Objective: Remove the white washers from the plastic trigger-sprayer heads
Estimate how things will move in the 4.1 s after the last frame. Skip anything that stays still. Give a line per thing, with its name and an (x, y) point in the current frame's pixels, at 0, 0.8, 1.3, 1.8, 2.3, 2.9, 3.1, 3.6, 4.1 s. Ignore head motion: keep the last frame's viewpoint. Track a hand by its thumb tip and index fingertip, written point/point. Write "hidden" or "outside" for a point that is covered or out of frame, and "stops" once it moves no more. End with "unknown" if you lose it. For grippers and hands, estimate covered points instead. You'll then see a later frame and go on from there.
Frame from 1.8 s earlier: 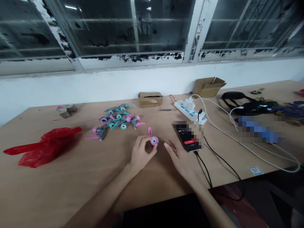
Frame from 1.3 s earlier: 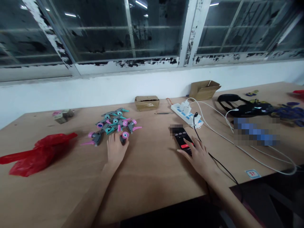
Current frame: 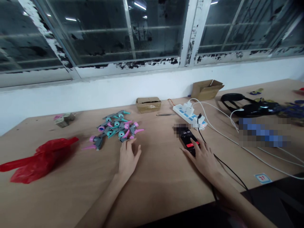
pink and grey trigger-sprayer head: (124, 137) (131, 144) (154, 154) (157, 152) (158, 151) stops
left hand: (139, 147)/(137, 141) (136, 144)/(133, 141) (156, 163)/(154, 155) (157, 163)/(156, 155) (155, 160)/(156, 154) stops
right hand: (185, 150)/(192, 139) (155, 150)/(156, 147) (156, 139)/(154, 150) (160, 137)/(159, 149) (160, 137)/(160, 146) (161, 136)/(161, 145) stops

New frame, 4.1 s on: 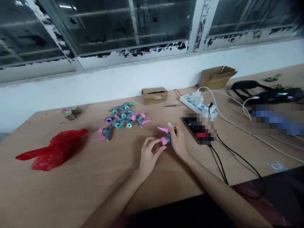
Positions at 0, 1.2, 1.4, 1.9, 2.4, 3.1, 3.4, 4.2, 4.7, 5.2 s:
pink and grey trigger-sprayer head: (167, 137) (169, 137) (168, 132) (166, 138) (162, 144) (158, 143) stops
left hand: (164, 147)/(163, 142) (162, 148)/(160, 139) (162, 147)/(159, 138) (163, 149)/(163, 142) stops
right hand: (170, 125)/(170, 133) (162, 123)/(167, 129) (166, 119)/(168, 128) (163, 124)/(164, 135) (158, 132)/(157, 133) (164, 146)/(163, 145) (165, 145)/(161, 144) (165, 142)/(162, 144) stops

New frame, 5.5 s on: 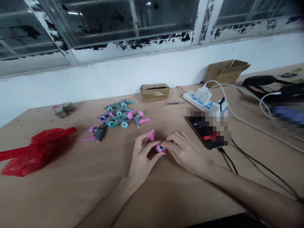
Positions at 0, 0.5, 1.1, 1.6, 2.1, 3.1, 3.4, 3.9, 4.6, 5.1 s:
pink and grey trigger-sprayer head: (158, 145) (159, 144) (158, 145) (159, 146) (152, 141) (154, 142) (156, 147) (158, 148) (164, 144) (162, 142)
white washer: (161, 148) (161, 148) (160, 147) (162, 149) (155, 144) (160, 149) (161, 151) (160, 156) (164, 149) (161, 148)
left hand: (162, 152)/(161, 143) (162, 151)/(162, 143) (162, 152)/(161, 143) (163, 152)/(163, 144) (152, 146)/(156, 141) (151, 142)/(157, 139) (155, 151)/(163, 146) (160, 157)/(161, 152) (161, 157)/(165, 151) (157, 153)/(163, 149)
right hand: (168, 147)/(162, 148) (166, 146)/(162, 147) (168, 146)/(159, 146) (169, 144)/(162, 148) (162, 152)/(160, 140) (163, 152)/(163, 138) (162, 156)/(159, 143) (165, 146)/(159, 152) (165, 139)/(161, 144) (164, 138)/(162, 144)

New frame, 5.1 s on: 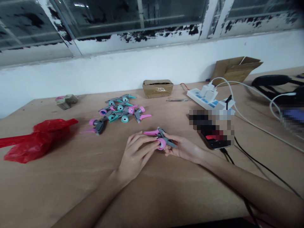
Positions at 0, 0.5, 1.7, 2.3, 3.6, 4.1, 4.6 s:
pink and grey trigger-sprayer head: (161, 138) (162, 138) (161, 140) (161, 139) (167, 133) (166, 133) (153, 129)
white washer: (160, 144) (158, 142) (156, 144) (157, 145) (143, 138) (140, 136) (129, 131)
left hand: (156, 149)/(162, 145) (155, 147)/(160, 143) (153, 145)/(158, 144) (158, 150)/(157, 147) (142, 137)/(144, 136) (141, 136)/(142, 135) (124, 125)/(124, 122)
right hand: (164, 134)/(161, 140) (165, 134)/(162, 140) (163, 136)/(160, 142) (164, 136)/(161, 142) (168, 131)/(169, 138) (167, 133)/(171, 136) (154, 129)/(161, 132)

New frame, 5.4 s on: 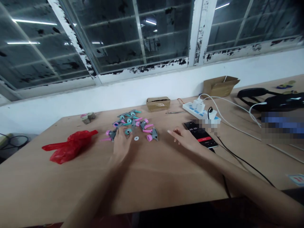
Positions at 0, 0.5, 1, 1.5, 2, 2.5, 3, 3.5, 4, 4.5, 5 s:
teal and grey trigger-sprayer head: (127, 130) (153, 134) (165, 144) (165, 142) (165, 143) (165, 144) (165, 143) (166, 143) (165, 141) (164, 137) (164, 138)
white washer: (128, 132) (149, 135) (164, 143) (165, 142) (165, 142) (164, 143) (165, 142) (165, 142) stops
left hand: (131, 133)/(128, 128) (152, 140)/(147, 133) (167, 149)/(165, 144) (166, 149)/(167, 143) (166, 148)/(166, 143) (163, 146)/(166, 145) (162, 146)/(166, 144) (162, 146)/(165, 143) (161, 145)/(165, 143) (161, 145)/(165, 139) (159, 141)/(163, 140)
right hand: (169, 132)/(172, 137) (165, 131)/(159, 133) (164, 136)/(163, 140) (164, 136)/(164, 141) (164, 137)/(165, 140) (163, 137)/(163, 140) (164, 137)/(164, 139) (164, 136)/(164, 138) (164, 135)/(165, 138) (167, 134)/(166, 134) (166, 135)/(166, 135)

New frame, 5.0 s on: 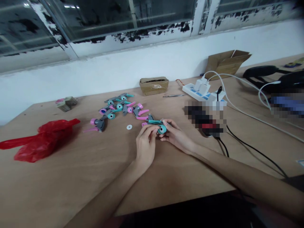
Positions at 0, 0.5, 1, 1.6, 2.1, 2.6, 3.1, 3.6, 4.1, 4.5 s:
teal and grey trigger-sprayer head: (161, 127) (164, 130) (162, 132) (162, 132) (162, 131) (161, 132) (162, 130) (163, 126) (131, 149) (132, 149)
white washer: (162, 129) (163, 129) (161, 134) hidden hidden (159, 135) (159, 130) (142, 132) hidden hidden
left hand: (156, 130)/(161, 129) (160, 133)/(161, 127) (160, 137)/(163, 130) (160, 137)/(163, 131) (159, 138)/(164, 130) (157, 138)/(163, 129) (158, 134)/(159, 129) (141, 133)/(141, 133) unknown
right hand: (165, 123)/(164, 123) (164, 122)/(161, 126) (162, 126)/(162, 128) (164, 127)/(164, 127) (164, 126)/(164, 127) (163, 125)/(164, 127) (164, 124)/(165, 126) (164, 125)/(164, 119) (125, 156)/(124, 145) (140, 136)/(139, 121)

